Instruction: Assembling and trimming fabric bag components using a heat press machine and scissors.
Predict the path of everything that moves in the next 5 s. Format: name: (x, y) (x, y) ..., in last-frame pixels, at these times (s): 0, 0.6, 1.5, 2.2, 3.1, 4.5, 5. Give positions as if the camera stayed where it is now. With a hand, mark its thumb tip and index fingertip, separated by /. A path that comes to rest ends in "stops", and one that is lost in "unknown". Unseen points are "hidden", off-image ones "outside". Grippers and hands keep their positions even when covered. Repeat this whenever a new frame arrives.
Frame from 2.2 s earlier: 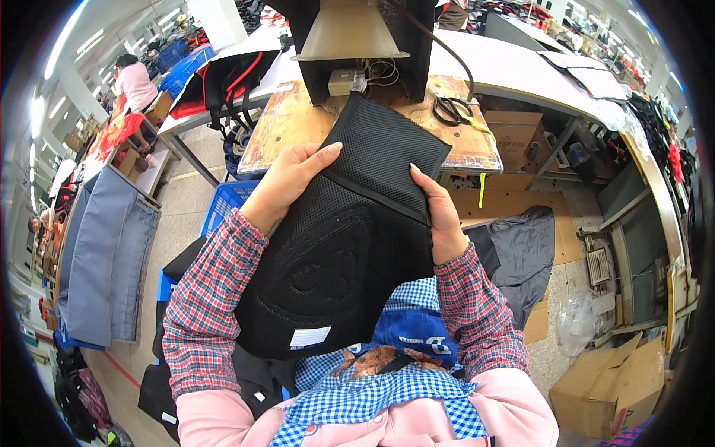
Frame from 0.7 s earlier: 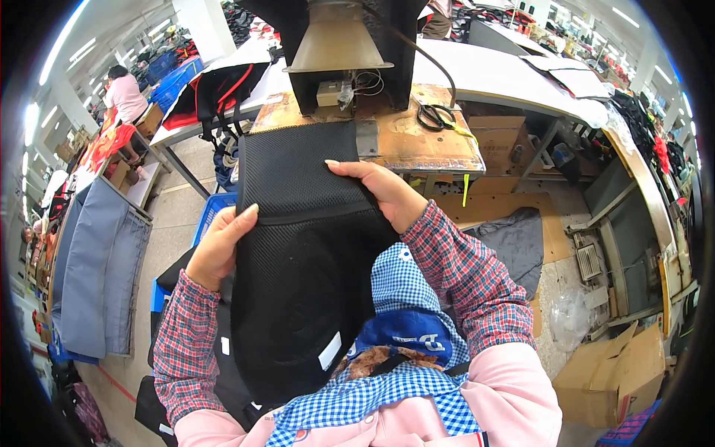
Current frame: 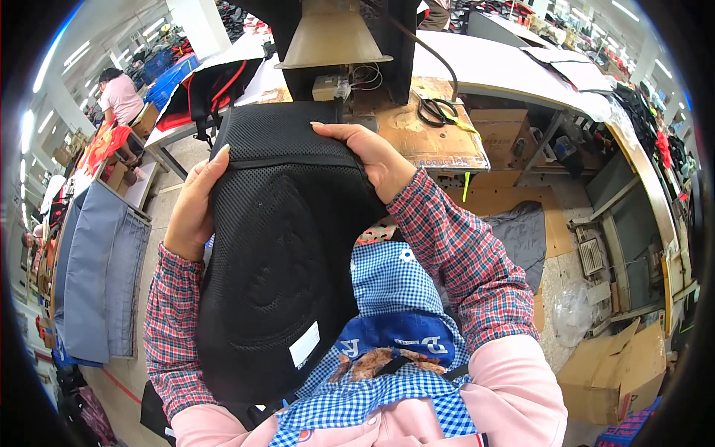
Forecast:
black padded mesh panel with white label: (285, 246) (277, 249) (256, 280) (264, 254) (454, 257) (405, 287) (397, 205)
black padded mesh panel with white label: hidden hidden hidden hidden hidden (256, 330) (284, 196)
left hand: (220, 154)/(245, 156) (213, 150)/(239, 154) (173, 249)/(187, 238) (211, 266)/(218, 253) (369, 319)/(352, 307) (299, 282)/(275, 257) (300, 126)/(285, 134)
right hand: (315, 126)/(299, 139) (311, 125)/(293, 137) (306, 217)/(295, 207) (340, 212)/(342, 200) (516, 215)/(515, 187) (375, 231)/(400, 230) (369, 128)/(388, 131)

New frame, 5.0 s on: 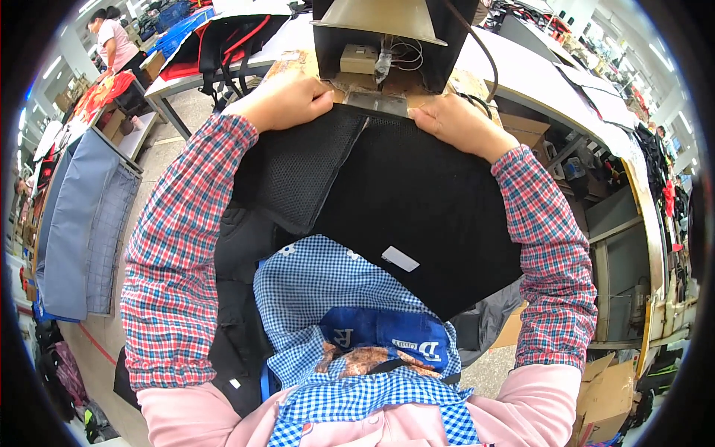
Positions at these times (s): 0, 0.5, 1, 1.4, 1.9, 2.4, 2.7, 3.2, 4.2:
black padded mesh panel with white label: (425, 207) (427, 168) (422, 162) (460, 171) (472, 298) hidden hidden hidden hidden
black padded mesh panel with white label: (296, 173) (305, 143) (309, 139) (288, 138) (299, 173) (328, 306) (358, 311) (406, 320) (411, 325)
left hand: (330, 95)/(309, 102) (343, 77)/(331, 84) (343, 67)/(324, 75) (320, 62)/(305, 74) (337, 77)/(323, 87) (391, 184)/(362, 202) (341, 259)/(314, 252) (260, 377)/(248, 364) (300, 332)/(291, 334)
right hand: (411, 115)/(428, 122) (418, 91)/(425, 94) (414, 78)/(431, 85) (480, 83)/(485, 93) (504, 163)/(501, 154) (468, 262)/(443, 235) (457, 303)/(440, 274) (519, 282)/(516, 243) (396, 321)/(430, 300)

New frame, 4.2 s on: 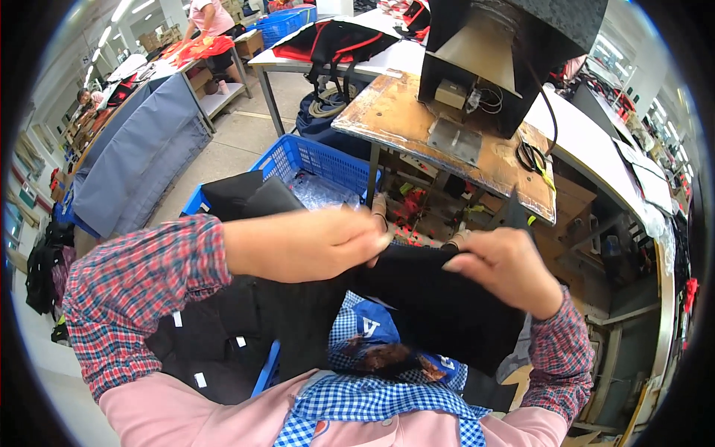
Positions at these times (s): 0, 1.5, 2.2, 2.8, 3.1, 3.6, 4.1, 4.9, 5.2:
black padded mesh panel with white label: (447, 302) (497, 193) (495, 183) (542, 215) (520, 270) hidden hidden hidden hidden
black padded mesh panel with white label: (302, 313) (392, 148) (395, 135) (354, 124) (358, 171) (341, 248) (367, 256) (376, 240) (394, 167)
black scissors with yellow ribbon: (533, 160) (533, 160) (533, 160) (533, 160) (533, 160) (531, 158) (425, 264) (436, 252) (454, 198)
left hand: (380, 251)/(365, 258) (421, 102)/(408, 100) (422, 87)/(405, 86) (379, 75)/(364, 77) (380, 130)/(358, 135) (369, 194)/(352, 201) (375, 208)/(358, 217) (388, 189)/(365, 196) (407, 115)/(384, 117)
right hand: (450, 267)/(476, 263) (498, 143)/(497, 141) (500, 130)/(499, 128) (591, 171)/(593, 179) (541, 150)/(543, 152) (540, 164)/(542, 155) (402, 274)/(422, 253) (410, 263)/(417, 252) (417, 203)/(423, 189)

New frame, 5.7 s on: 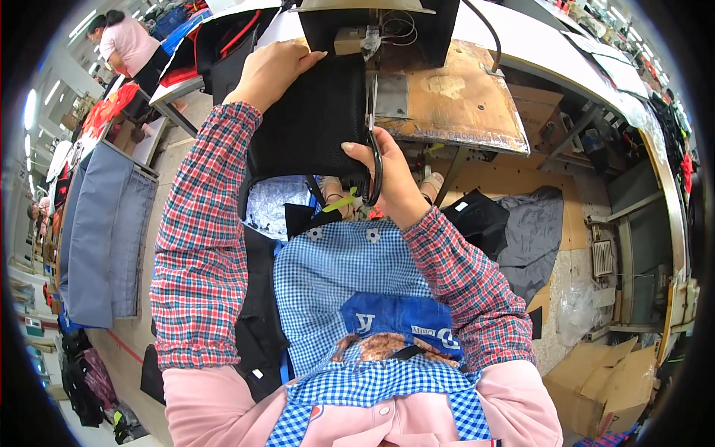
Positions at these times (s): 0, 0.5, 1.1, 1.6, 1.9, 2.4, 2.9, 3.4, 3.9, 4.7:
black padded mesh panel with white label: (307, 123) (311, 135) (377, 265) (321, 231) (348, 272) (404, 222) (408, 187) (407, 170) stops
black scissors with yellow ribbon: (373, 151) (390, 167) (481, 86) (475, 87) stops
left hand: (322, 56)/(298, 63) (323, 65)/(302, 71) (399, 220)/(376, 222) (418, 260)/(423, 247) (352, 190)/(344, 176) (365, 115)/(371, 108) (365, 80)/(371, 84) (363, 66)/(369, 67) (366, 62)/(372, 65) (367, 57)/(373, 63)
right hand: (348, 145)/(354, 132) (369, 168)/(375, 152) (475, 79)/(489, 80) (348, 212)/(360, 216) (379, 200)/(379, 202) (392, 133)/(408, 127) (387, 102)/(411, 100) (386, 87)/(402, 86) (386, 82)/(403, 86) (386, 78)/(400, 81)

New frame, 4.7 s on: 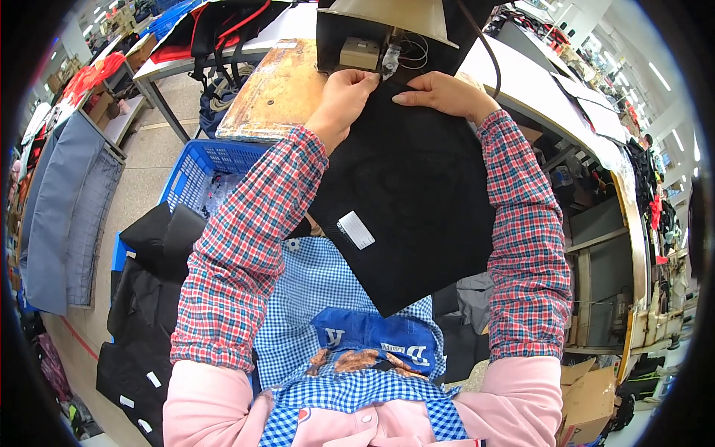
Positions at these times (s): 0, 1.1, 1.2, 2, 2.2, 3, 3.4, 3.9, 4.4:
black padded mesh panel with white label: (402, 190) (461, 288) (476, 294) (467, 292) (467, 292) hidden hidden hidden hidden
left hand: (378, 75)/(381, 81) (250, 213)/(245, 215) (261, 248)/(258, 246) (260, 303)/(250, 294) (229, 282)/(224, 284) (267, 381)/(260, 369) (279, 385)/(273, 370) (235, 327)/(231, 322) (227, 304)/(228, 307)
right hand: (395, 100)/(404, 105) (532, 207)/(526, 212) (549, 223)/(541, 226) (509, 226)/(516, 216) (495, 176)/(506, 166) (348, 295)/(332, 284) (341, 306)/(330, 298) (322, 318)/(312, 312) (335, 308)/(326, 300)

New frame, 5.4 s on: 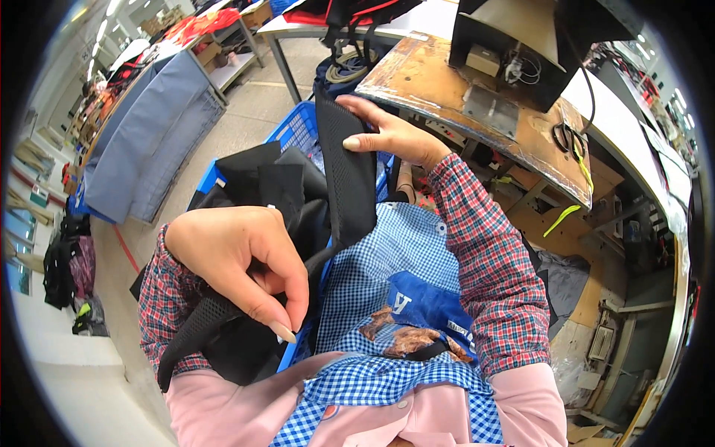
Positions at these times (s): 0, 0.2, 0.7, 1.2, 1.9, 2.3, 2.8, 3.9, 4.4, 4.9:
black padded mesh panel with white label: (341, 196) (337, 255) (395, 128) (415, 96) (416, 96) (449, 176) (530, 242) (518, 183) (525, 175) (529, 170)
black padded mesh panel with white label: hidden hidden (290, 213) (314, 187) (317, 191) (322, 229) (418, 255) (417, 122) (421, 115) (424, 112)
left hand: (278, 328)/(285, 319) (274, 220)/(273, 210) (338, 75)/(332, 90) (371, 34)/(368, 44) (375, 33)/(367, 45) (412, 136)/(386, 139) (461, 218)/(452, 209) (478, 94)/(468, 81) (482, 89)/(473, 81) (484, 81)/(476, 75)
right hand: (348, 148)/(342, 109) (399, 163)/(388, 153) (469, 115)/(465, 112) (476, 95)/(475, 94) (481, 101)/(479, 101) (501, 177)/(532, 156) (512, 194)/(518, 194) (529, 141)/(551, 131) (533, 134)/(553, 118) (536, 128)/(557, 115)

